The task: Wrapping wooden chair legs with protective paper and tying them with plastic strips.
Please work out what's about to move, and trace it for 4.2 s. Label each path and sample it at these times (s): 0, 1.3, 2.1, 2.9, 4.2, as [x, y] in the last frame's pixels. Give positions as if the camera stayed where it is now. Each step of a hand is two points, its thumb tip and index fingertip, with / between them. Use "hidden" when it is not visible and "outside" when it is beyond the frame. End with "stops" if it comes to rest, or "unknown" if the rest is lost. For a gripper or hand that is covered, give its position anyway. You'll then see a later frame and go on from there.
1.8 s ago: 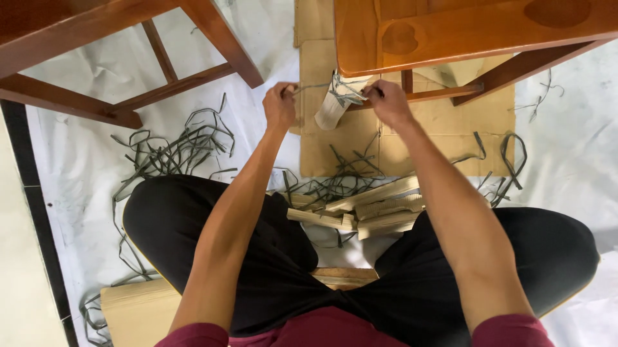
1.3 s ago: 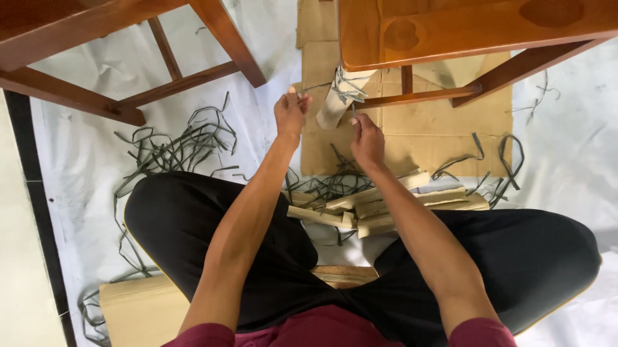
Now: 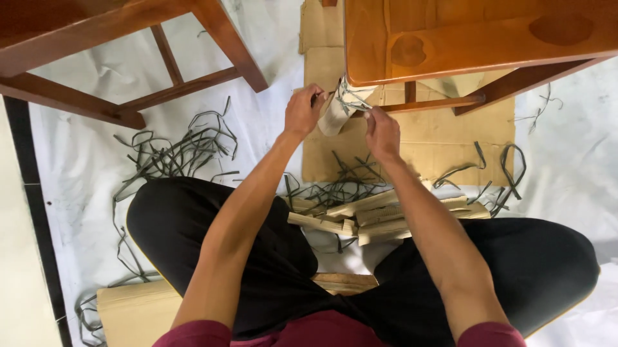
grey plastic strip: [346, 101] [331, 110] [331, 117] [336, 115] [339, 113]
left hand: [326, 94]/[320, 99] [329, 128]/[327, 129] [319, 115]/[325, 106] [336, 116]/[330, 116] [323, 109]/[322, 110]
right hand: [370, 117]/[366, 114] [339, 121]/[340, 113] [338, 125]/[335, 119] [342, 126]/[344, 122] [354, 125]/[357, 125]

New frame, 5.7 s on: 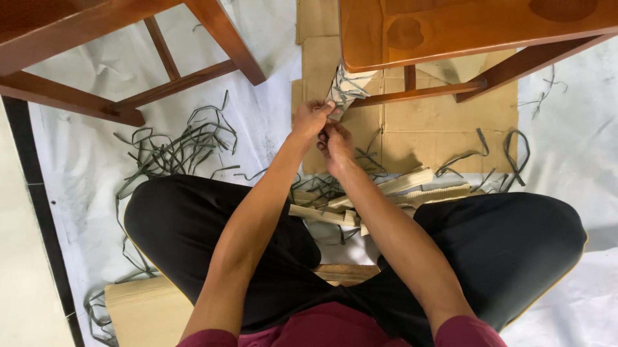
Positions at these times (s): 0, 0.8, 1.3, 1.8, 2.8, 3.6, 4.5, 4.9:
grey plastic strip: [335, 111] [334, 108] [337, 105] [334, 106] [348, 152] stops
grey plastic strip: hidden hidden hidden hidden hidden [354, 191] [367, 158] [390, 154]
narrow folded cardboard strip: [322, 216] [322, 216] [322, 216] [322, 216] [322, 216] [322, 216] [343, 245] [358, 247]
left hand: [331, 103]/[333, 107] [330, 105]/[327, 106] [330, 108]/[330, 102] [325, 102]/[322, 101] [345, 186]/[343, 163] [350, 170]/[351, 168] [320, 199]/[317, 200] [329, 224]/[322, 217]
right hand: [326, 122]/[322, 121] [337, 110]/[335, 110] [339, 106]/[336, 110] [343, 108]/[339, 112] [353, 183]/[354, 177] [369, 192]/[371, 190] [363, 160]/[358, 160] [402, 112]/[398, 111]

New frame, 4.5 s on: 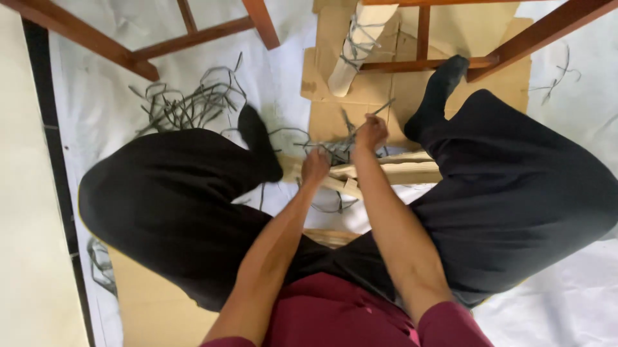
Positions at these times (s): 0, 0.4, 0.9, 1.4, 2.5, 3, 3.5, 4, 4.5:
grey plastic strip: [375, 114] [397, 109] [389, 102] [333, 67] [342, 82] [343, 81] [353, 80] [348, 86] [344, 79]
narrow folded cardboard strip: [340, 186] [354, 194] [347, 159] stops
left hand: [324, 151]/[321, 153] [330, 180]/[324, 173] [348, 56]/[351, 61] [292, 55]/[297, 58] [334, 102]/[335, 104] [342, 97]/[341, 95] [341, 81]/[342, 75] [340, 89]/[342, 88] [342, 85]/[336, 87]
right hand: [371, 115]/[365, 116] [414, 66]/[411, 66] [385, 84]/[382, 57] [385, 80]/[386, 73] [351, 88]/[350, 82] [349, 101]/[342, 82] [346, 95]/[347, 90] [351, 92]/[355, 89] [350, 89]/[352, 85]

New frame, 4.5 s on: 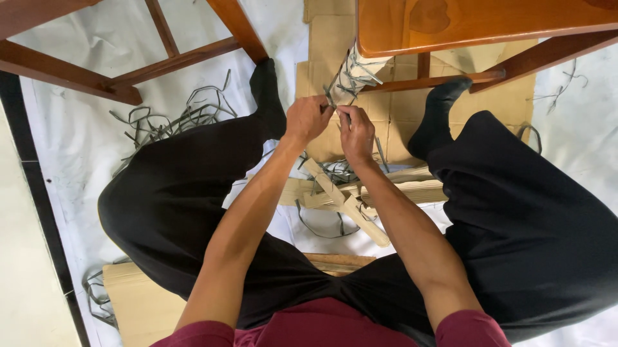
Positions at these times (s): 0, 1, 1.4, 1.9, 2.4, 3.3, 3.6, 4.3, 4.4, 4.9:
grey plastic strip: [333, 102] [344, 98] [344, 99] [348, 101] [349, 105] [348, 100] [347, 96] [352, 94] stops
left hand: [331, 108]/[325, 109] [309, 78]/[313, 82] [310, 84]/[314, 86] [336, 98]/[332, 96] [334, 99]/[335, 102] [335, 104]/[330, 102] [336, 104]/[335, 99] [322, 88]/[321, 85] [320, 93]/[318, 88] [312, 120]/[310, 115]
right hand: [340, 113]/[343, 108] [373, 110]/[372, 113] [347, 108]/[355, 107] [352, 104]/[350, 106] [337, 115]/[331, 117] [341, 103]/[338, 105] [345, 101]/[338, 104] [395, 114]/[394, 118] [406, 136]/[409, 135] [383, 153]/[393, 147]

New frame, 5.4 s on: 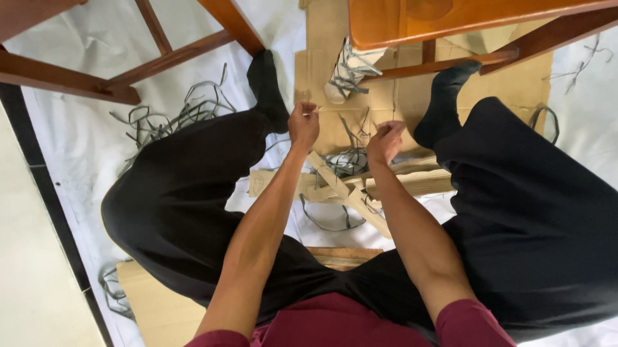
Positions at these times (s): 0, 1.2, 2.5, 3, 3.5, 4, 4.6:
grey plastic strip: [375, 127] [348, 127] [332, 93] [334, 107] [334, 113] [337, 119] [347, 111]
left hand: [314, 109]/[313, 107] [329, 95]/[333, 88] [299, 78]/[304, 81] [310, 111]/[316, 114] [320, 116]/[323, 117] [325, 125]/[329, 126] [338, 114]/[345, 107]
right hand: [384, 125]/[387, 123] [381, 133]/[381, 133] [373, 112]/[371, 105] [350, 124]/[346, 113] [342, 115]/[340, 108] [339, 116]/[338, 110] [341, 124]/[340, 122]

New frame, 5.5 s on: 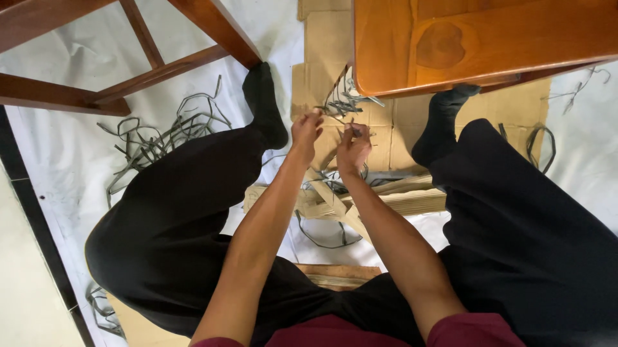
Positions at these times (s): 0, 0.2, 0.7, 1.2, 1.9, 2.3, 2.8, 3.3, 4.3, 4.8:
grey plastic strip: [336, 119] [334, 116] [337, 115] [335, 115] [338, 117] [338, 115] [338, 124] [335, 117] [330, 102] [330, 102]
left hand: [317, 110]/[319, 112] [305, 105]/[310, 107] [306, 100]/[308, 103] [305, 99]/[309, 102] [317, 99]/[319, 102] [331, 116]/[329, 114] [331, 113]/[329, 118] [328, 115]/[323, 113] [316, 122]/[316, 119] [325, 146]/[324, 146]
right hand: [348, 125]/[350, 127] [352, 127]/[351, 132] [365, 121]/[363, 123] [345, 120]/[352, 118] [345, 123]/[347, 126] [342, 121]/[343, 122] [334, 126]/[328, 132] [336, 119]/[332, 119] [377, 130]/[376, 131] [342, 156]/[352, 157]

